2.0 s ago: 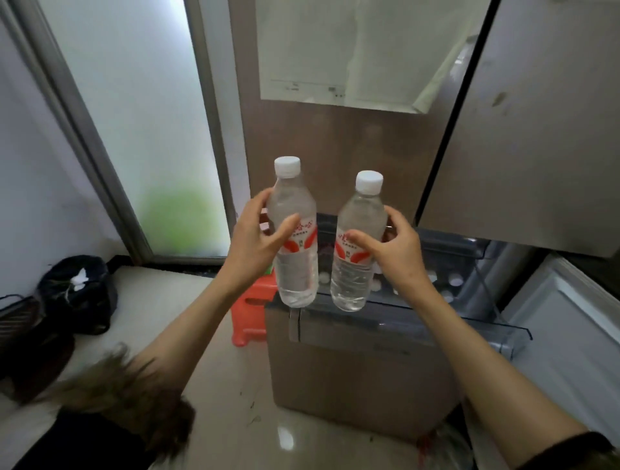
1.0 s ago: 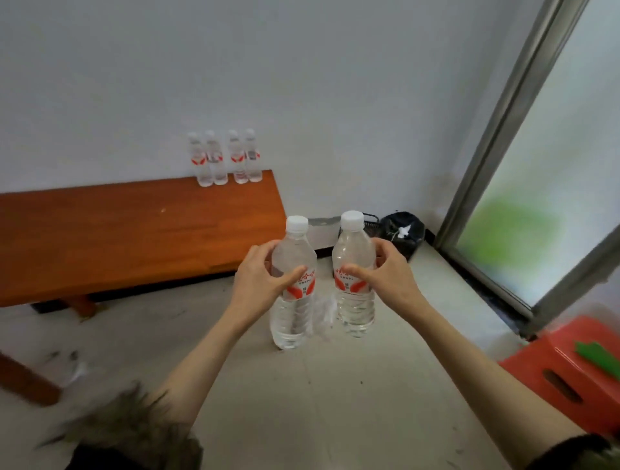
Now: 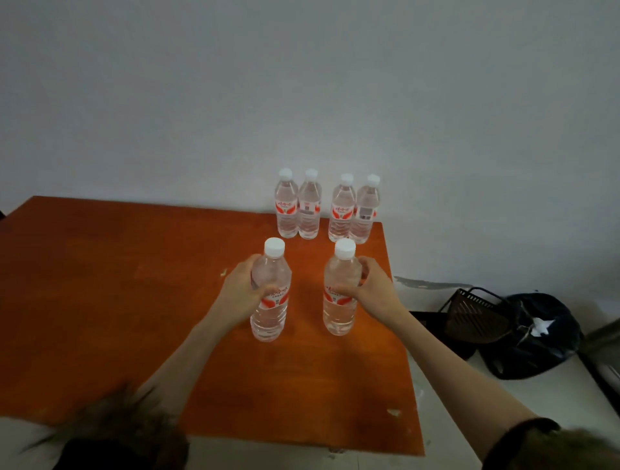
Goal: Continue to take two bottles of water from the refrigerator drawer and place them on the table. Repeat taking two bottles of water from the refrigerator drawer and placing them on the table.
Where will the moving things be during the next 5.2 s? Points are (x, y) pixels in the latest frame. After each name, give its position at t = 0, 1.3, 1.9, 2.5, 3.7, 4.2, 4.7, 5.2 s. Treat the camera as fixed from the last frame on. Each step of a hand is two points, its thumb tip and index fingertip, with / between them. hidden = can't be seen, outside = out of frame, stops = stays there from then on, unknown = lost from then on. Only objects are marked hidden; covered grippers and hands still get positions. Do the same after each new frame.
water bottle with red label: (271, 291) (279, 207) (281, 212) hidden hidden hidden hidden hidden
water bottle with red label: (341, 289) (315, 236) (310, 235) (310, 235) hidden hidden hidden hidden
left hand: (280, 285)/(266, 253) (281, 215)/(280, 193) (302, 242)/(300, 222) outside unknown
right hand: (331, 284)/(351, 257) (301, 219)/(314, 199) (322, 237)/(341, 216) outside unknown

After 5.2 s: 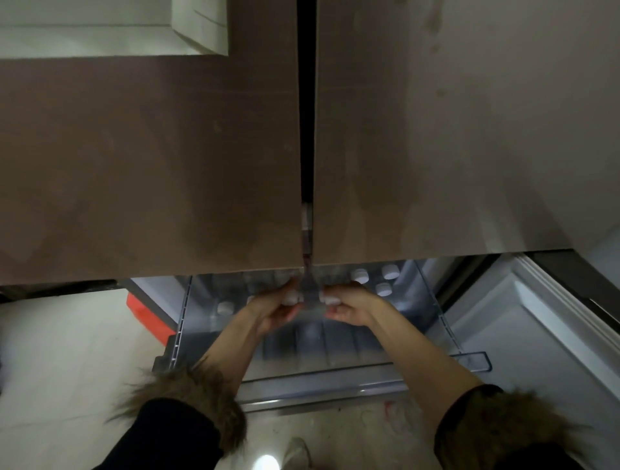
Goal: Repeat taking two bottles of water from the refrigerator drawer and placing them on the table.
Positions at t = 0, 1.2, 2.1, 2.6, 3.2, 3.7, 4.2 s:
water bottle with red label: (290, 284) (221, 335) (225, 330) (219, 330) (35, 392) outside hidden
water bottle with red label: (329, 283) (276, 338) (272, 330) (269, 329) (182, 374) outside hidden
left hand: (298, 281)/(297, 286) (217, 310)/(190, 303) (220, 314)/(221, 298) (210, 315)/(208, 298) outside unknown
right hand: (320, 292)/(318, 291) (269, 306)/(304, 302) (253, 345)/(274, 301) (248, 344)/(272, 295) (111, 445)/(161, 307) unknown

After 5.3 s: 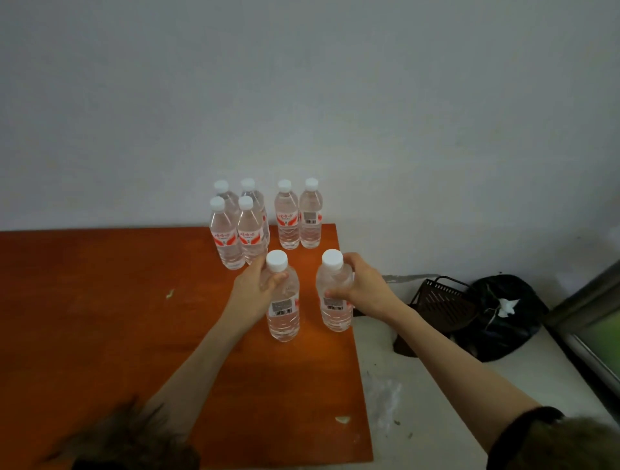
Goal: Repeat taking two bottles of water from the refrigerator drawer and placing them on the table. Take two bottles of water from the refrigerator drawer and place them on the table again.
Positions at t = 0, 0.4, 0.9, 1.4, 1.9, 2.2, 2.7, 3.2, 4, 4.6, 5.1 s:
water bottle with red label: (281, 298) (288, 259) (291, 249) (289, 245) (281, 231) (281, 231) hidden hidden hidden hidden hidden
water bottle with red label: (334, 292) (315, 246) (313, 236) (311, 234) (311, 231) (311, 231) hidden hidden hidden hidden hidden
left hand: (288, 270)/(280, 248) (289, 225)/(283, 216) (289, 214)/(283, 204) (288, 211)/(282, 203) (317, 215)/(312, 192) (448, 268)/(457, 212) unknown
right hand: (323, 290)/(336, 254) (303, 236)/(313, 216) (301, 225)/(309, 209) (301, 225)/(313, 207) (349, 232)/(371, 208) (482, 299)/(524, 262) unknown

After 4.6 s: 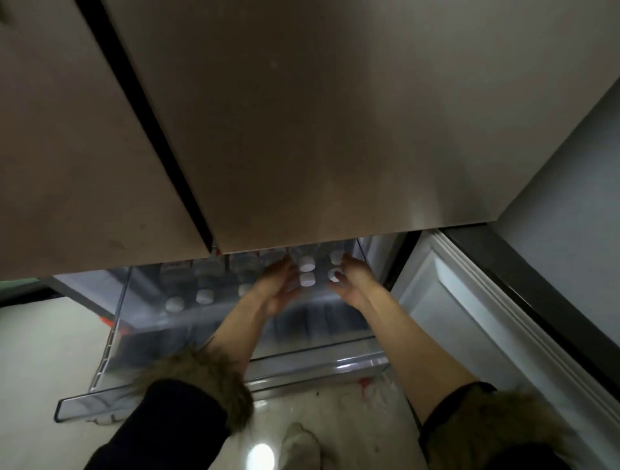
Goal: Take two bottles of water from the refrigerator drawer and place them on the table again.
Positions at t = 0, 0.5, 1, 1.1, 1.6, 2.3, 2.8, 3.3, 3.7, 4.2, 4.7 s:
water bottle with red label: (304, 256) (296, 262) (257, 271) (246, 276) (175, 328) (146, 333) (150, 327) (167, 327) (140, 333) outside hidden
water bottle with red label: (335, 251) (331, 258) (323, 259) (322, 260) (291, 298) (210, 325) (221, 318) (212, 326) (183, 340) outside hidden
left hand: (290, 260)/(302, 265) (294, 257)/(299, 260) (248, 289)/(244, 290) (233, 293)/(227, 292) (147, 309)/(141, 296) (142, 298)/(131, 286) (144, 333)/(145, 292) (166, 341)/(163, 289) (149, 349)/(123, 293) unknown
right hand: (338, 259)/(327, 257) (325, 256)/(322, 256) (315, 274)/(315, 276) (314, 277)/(316, 278) (315, 277)/(335, 288) (202, 283)/(236, 274) (217, 329)/(234, 280) (202, 335)/(231, 291) (177, 354)/(200, 295) outside unknown

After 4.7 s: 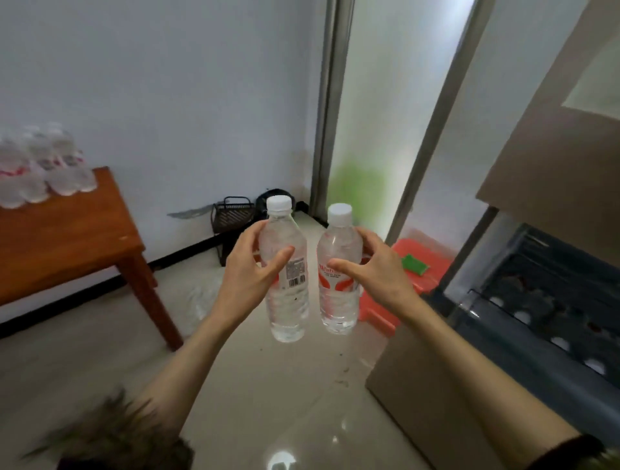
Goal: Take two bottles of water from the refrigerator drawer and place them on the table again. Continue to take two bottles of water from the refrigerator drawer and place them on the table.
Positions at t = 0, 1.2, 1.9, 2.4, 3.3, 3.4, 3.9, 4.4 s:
water bottle with red label: (285, 271) outside outside outside outside outside hidden hidden
water bottle with red label: (339, 270) (21, 175) outside outside outside outside hidden hidden
left hand: (290, 247)/(273, 217) outside outside outside (13, 140)/(5, 120) (34, 136)/(27, 111) (127, 152)/(146, 118) (272, 246)/(307, 211)
right hand: (325, 262)/(343, 228) (16, 184)/(33, 165) outside/(8, 159) outside/(9, 157) (30, 151)/(45, 129) (47, 148)/(62, 122) (153, 172)/(173, 126) (293, 264)/(342, 232)

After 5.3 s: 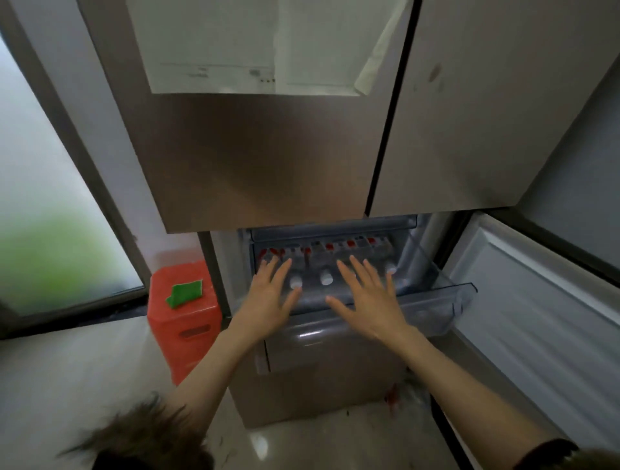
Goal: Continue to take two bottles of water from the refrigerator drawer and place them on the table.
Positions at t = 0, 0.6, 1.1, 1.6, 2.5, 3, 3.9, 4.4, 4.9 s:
water bottle with red label: (269, 258) (269, 258) (272, 266) (280, 265) (286, 285) (283, 287) (281, 288) (280, 281) (262, 268)
water bottle with red label: (294, 263) (294, 263) (294, 263) (304, 264) (322, 281) (316, 282) (310, 284) (326, 268) (320, 253)
left hand: (301, 286)/(289, 254) (288, 288)/(264, 273) (284, 280)/(280, 281) (293, 276)/(288, 277) (290, 253)/(275, 263) (286, 265)/(276, 257) (287, 283)/(280, 259) (285, 276)/(273, 253) (260, 230)/(232, 211)
right hand: (327, 295)/(339, 256) (317, 272)/(311, 277) (301, 271)/(297, 271) (306, 281)/(307, 281) (319, 252)/(332, 251) (313, 278)/(312, 251) (306, 286)/(308, 257) (315, 273)/(328, 244) (311, 258)/(322, 217)

